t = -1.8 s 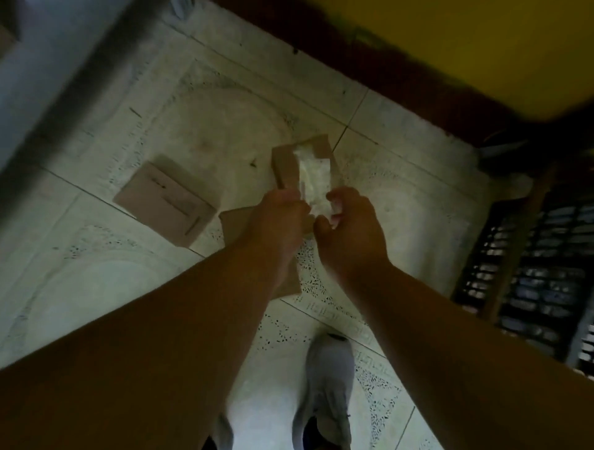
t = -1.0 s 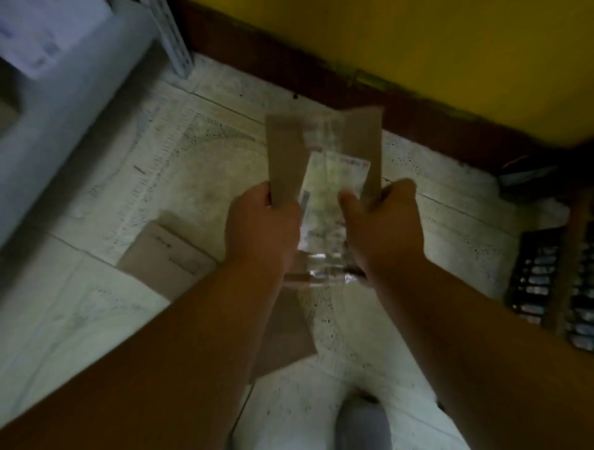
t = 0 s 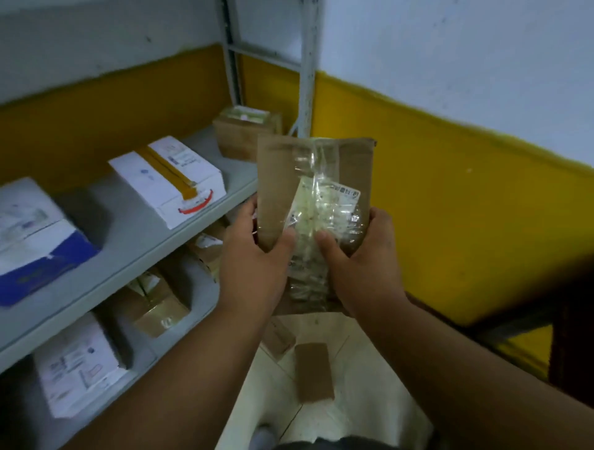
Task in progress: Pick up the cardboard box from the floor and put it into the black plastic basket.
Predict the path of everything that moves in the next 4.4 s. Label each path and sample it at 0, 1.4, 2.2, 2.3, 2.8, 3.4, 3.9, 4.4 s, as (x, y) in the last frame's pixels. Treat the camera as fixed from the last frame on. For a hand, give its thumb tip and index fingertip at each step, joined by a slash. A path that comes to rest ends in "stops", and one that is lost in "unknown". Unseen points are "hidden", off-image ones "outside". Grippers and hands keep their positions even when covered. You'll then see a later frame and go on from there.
taped cardboard box with yellowish label: (314, 221) hidden hidden hidden hidden outside outside outside

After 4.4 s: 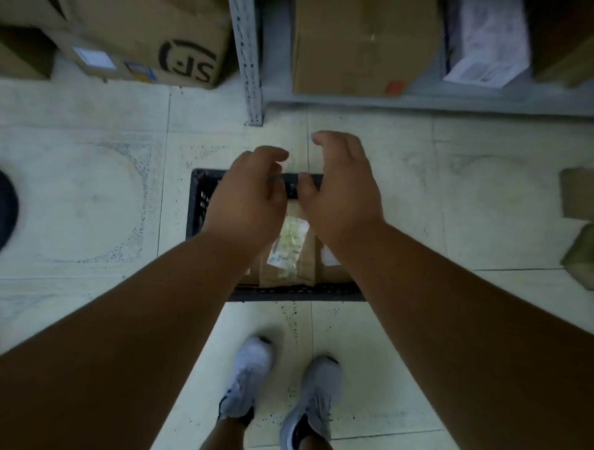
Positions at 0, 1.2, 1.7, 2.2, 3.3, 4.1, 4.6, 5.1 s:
cardboard box with white and blue label: (582, 258) (582, 258) (582, 258) (582, 258) outside outside hidden hidden

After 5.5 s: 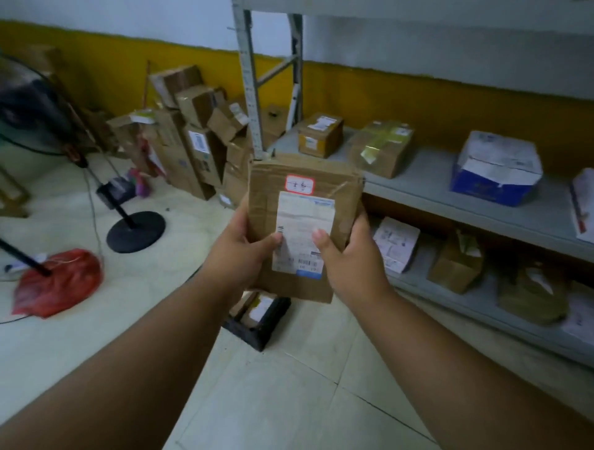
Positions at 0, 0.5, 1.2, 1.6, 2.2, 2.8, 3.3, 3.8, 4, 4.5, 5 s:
cardboard box with white and blue label: (302, 230) (155, 183) (169, 169) (179, 193) (205, 261) (212, 278) (204, 260) (204, 260) (204, 260) hidden hidden
left hand: (279, 234)/(272, 197) (139, 195)/(131, 171) (151, 173)/(151, 162) (167, 192)/(173, 186) (196, 262)/(202, 254) (204, 285)/(206, 280) (205, 259)/(210, 257) (193, 201)/(201, 197) (203, 204)/(212, 200) (313, 261)/(325, 257) (461, 256)/(476, 251)
right hand: (315, 228)/(333, 209) (181, 192)/(202, 174) (187, 173)/(195, 173) (192, 200)/(202, 200) (212, 271)/(227, 265) (212, 291)/(220, 285) (211, 259)/(220, 252) (202, 206)/(218, 199) (210, 209)/(228, 203) (326, 283)/(363, 282) (485, 269)/(524, 267)

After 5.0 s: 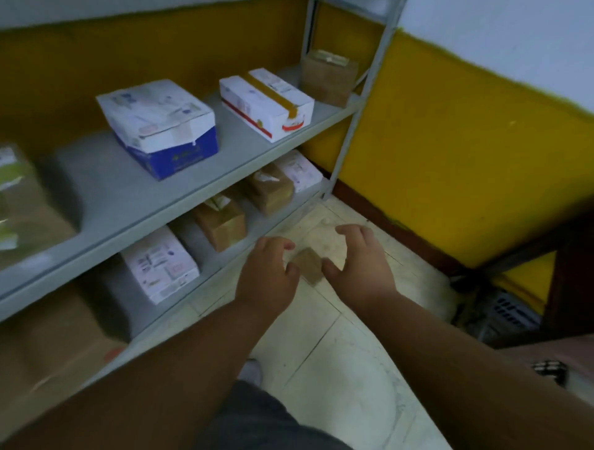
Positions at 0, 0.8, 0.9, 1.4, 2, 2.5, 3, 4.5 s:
small printed cardboard box with red-edged sticker: (308, 265) (308, 265) (308, 265) (311, 266) (316, 239) (353, 106) (367, 69) outside
left hand: (290, 263)/(292, 245) (335, 195)/(330, 189) (332, 203)/(327, 199) (315, 268)/(306, 266) (319, 232)/(315, 232) (370, 96)/(358, 98) (378, 48)/(371, 16) unknown
right hand: (323, 259)/(335, 226) (345, 195)/(349, 184) (338, 203)/(342, 194) (322, 262)/(327, 256) (328, 230)/(325, 230) (374, 94)/(368, 84) (394, 41)/(416, 27) outside

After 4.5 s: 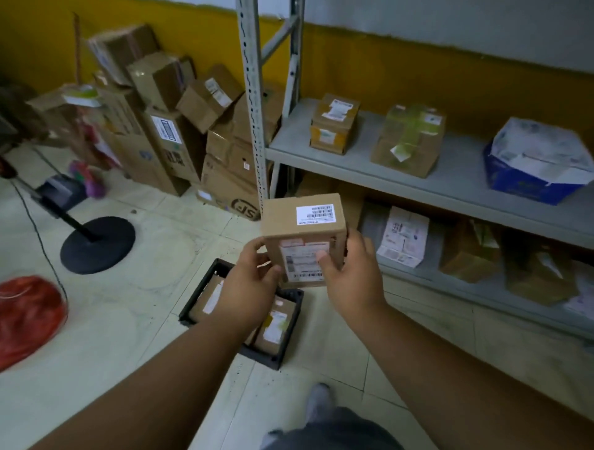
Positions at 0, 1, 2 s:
small printed cardboard box with red-edged sticker: (304, 239) (264, 261) (272, 324)
left hand: (279, 266)/(278, 240) (249, 259)/(261, 247) (255, 331)/(261, 330)
right hand: (320, 248)/(337, 227) (279, 259)/(286, 252) (268, 337)/(274, 332)

